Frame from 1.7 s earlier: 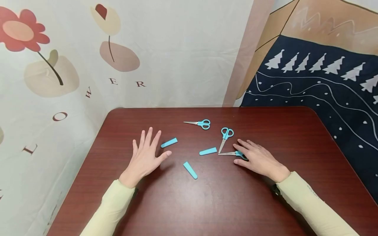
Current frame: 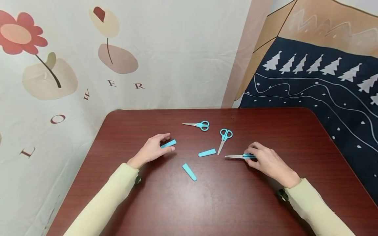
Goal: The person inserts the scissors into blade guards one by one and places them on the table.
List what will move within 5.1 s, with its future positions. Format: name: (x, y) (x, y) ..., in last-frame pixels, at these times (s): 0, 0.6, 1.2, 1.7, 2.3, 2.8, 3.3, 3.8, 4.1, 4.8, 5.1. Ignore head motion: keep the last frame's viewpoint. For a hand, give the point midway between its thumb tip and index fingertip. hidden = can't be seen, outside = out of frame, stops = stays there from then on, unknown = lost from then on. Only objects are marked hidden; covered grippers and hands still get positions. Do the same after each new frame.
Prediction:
blue-handled scissors: (242, 157) (242, 157) (241, 157) (239, 156) (238, 154) (234, 152) (232, 152) (229, 150) (227, 151) (222, 154) (219, 155)
blue blade guard: (169, 144) (169, 144) (169, 144) (169, 146) (168, 144) (170, 143) (172, 146) (175, 149) (177, 151) (181, 154) (183, 155)
left hand: (167, 141) (167, 145) (166, 146) (166, 147) (165, 145) (168, 145) (171, 148) (174, 150) (176, 153) (181, 156) (183, 157)
right hand: (240, 159) (241, 159) (239, 160) (238, 159) (236, 157) (233, 156) (229, 155) (226, 153) (224, 155) (219, 157) (217, 158)

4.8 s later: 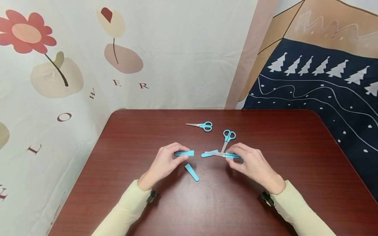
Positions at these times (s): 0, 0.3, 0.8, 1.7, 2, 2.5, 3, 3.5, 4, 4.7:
blue-handled scissors: (225, 155) (222, 156) (219, 157) (218, 157) (217, 158) (217, 157) (215, 158) stops
blue blade guard: (184, 153) (186, 155) (188, 156) (192, 157) (193, 157) (195, 157) (197, 158) stops
left hand: (184, 156) (186, 157) (187, 158) (191, 158) (192, 159) (194, 159) (196, 159) stops
right hand: (222, 158) (220, 159) (217, 160) (215, 160) (214, 160) (214, 160) (212, 160) stops

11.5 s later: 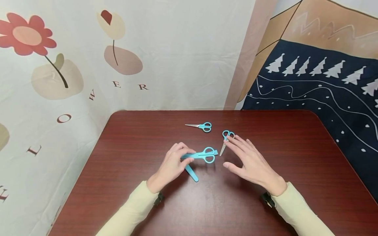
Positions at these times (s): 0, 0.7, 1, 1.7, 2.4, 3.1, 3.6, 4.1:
blue-handled scissors: (202, 155) (191, 148) (188, 145) (185, 142) stops
blue blade guard: (190, 156) (180, 148) (178, 145) (176, 141) stops
left hand: (189, 157) (179, 149) (177, 146) (174, 142) (175, 140) (190, 143) (203, 154) (199, 156)
right hand: (219, 153) (234, 153) (235, 153) (233, 155) (233, 155) (233, 153) (229, 146) (218, 146)

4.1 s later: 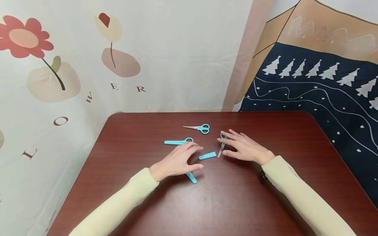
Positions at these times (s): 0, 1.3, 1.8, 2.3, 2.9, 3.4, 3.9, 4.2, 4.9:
blue-handled scissors: (223, 144) (237, 151) (239, 152) (239, 152) (240, 152) (241, 153) (243, 151) (241, 149) (232, 150)
blue blade guard: (207, 155) (207, 155) (208, 155) (209, 156) (209, 158) (210, 158) (207, 153) (205, 154) (197, 154)
left hand: (197, 158) (206, 156) (205, 158) (206, 160) (207, 160) (206, 159) (204, 155) (201, 156) (195, 156)
right hand: (216, 147) (234, 152) (237, 154) (238, 153) (238, 154) (239, 154) (241, 152) (238, 153) (229, 153)

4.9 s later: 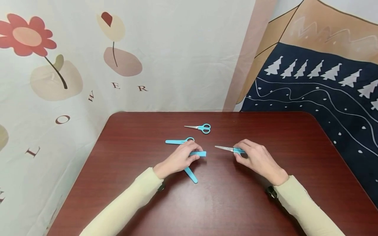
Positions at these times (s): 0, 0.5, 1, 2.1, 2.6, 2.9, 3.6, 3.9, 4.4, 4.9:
blue-handled scissors: (233, 149) (229, 150) (226, 153) (221, 156) (220, 157) (219, 157) (217, 157) stops
right hand: (230, 153) (226, 154) (222, 157) (217, 159) (216, 159) (215, 159) (214, 160) stops

